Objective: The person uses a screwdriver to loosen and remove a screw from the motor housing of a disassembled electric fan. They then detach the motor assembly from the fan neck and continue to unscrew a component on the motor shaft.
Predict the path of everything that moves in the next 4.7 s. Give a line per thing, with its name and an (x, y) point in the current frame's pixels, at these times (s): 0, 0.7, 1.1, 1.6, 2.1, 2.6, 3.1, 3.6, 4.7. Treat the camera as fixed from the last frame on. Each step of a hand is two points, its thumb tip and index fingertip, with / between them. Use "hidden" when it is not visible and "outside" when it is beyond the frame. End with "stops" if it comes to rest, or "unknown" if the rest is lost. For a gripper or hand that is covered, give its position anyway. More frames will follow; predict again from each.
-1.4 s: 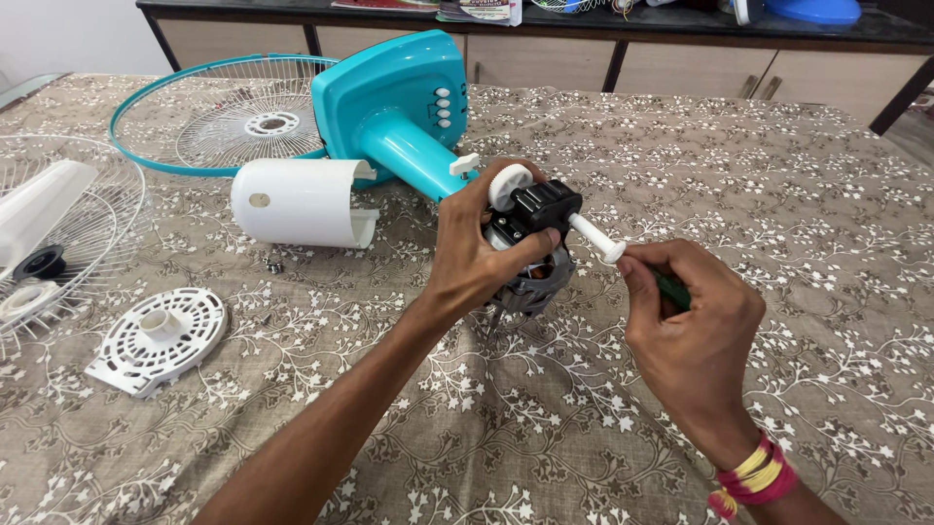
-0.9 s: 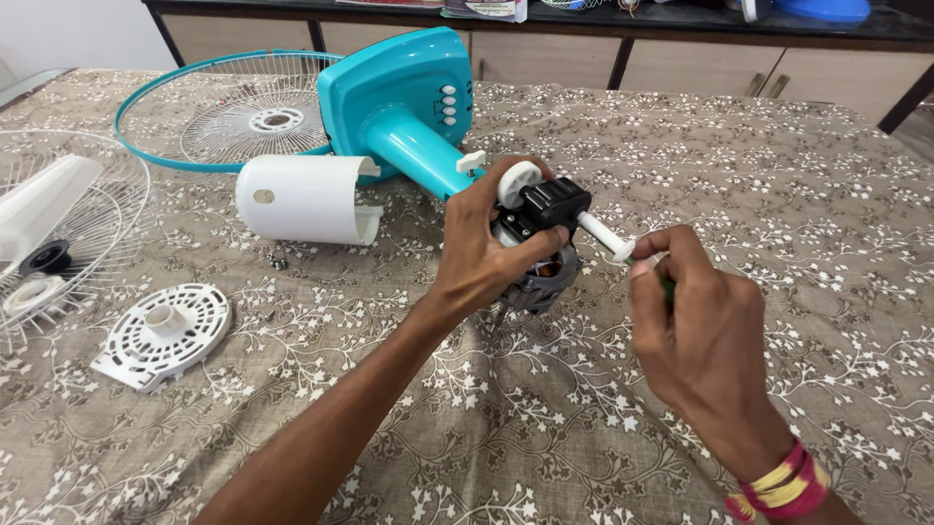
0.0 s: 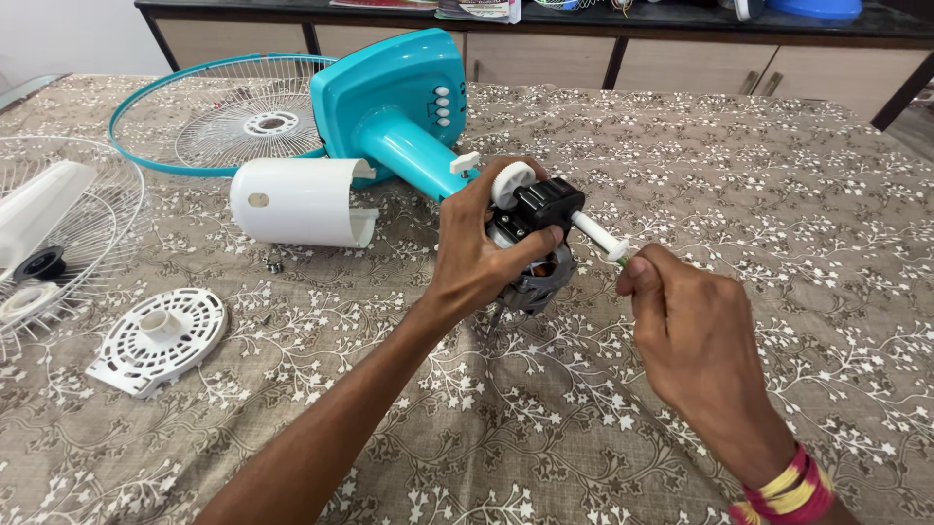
green-handled screwdriver: (625, 262) (642, 274) (661, 274) (656, 267) (652, 272) (644, 273) (653, 265) (632, 258) (625, 256)
right hand: (641, 259)/(630, 287) (629, 265)/(623, 261) (635, 260)/(626, 240) (630, 264)/(634, 233) (632, 267)/(628, 247) (627, 269)/(631, 257) (625, 264)/(625, 241) (644, 247)/(625, 264) (637, 257)/(622, 264)

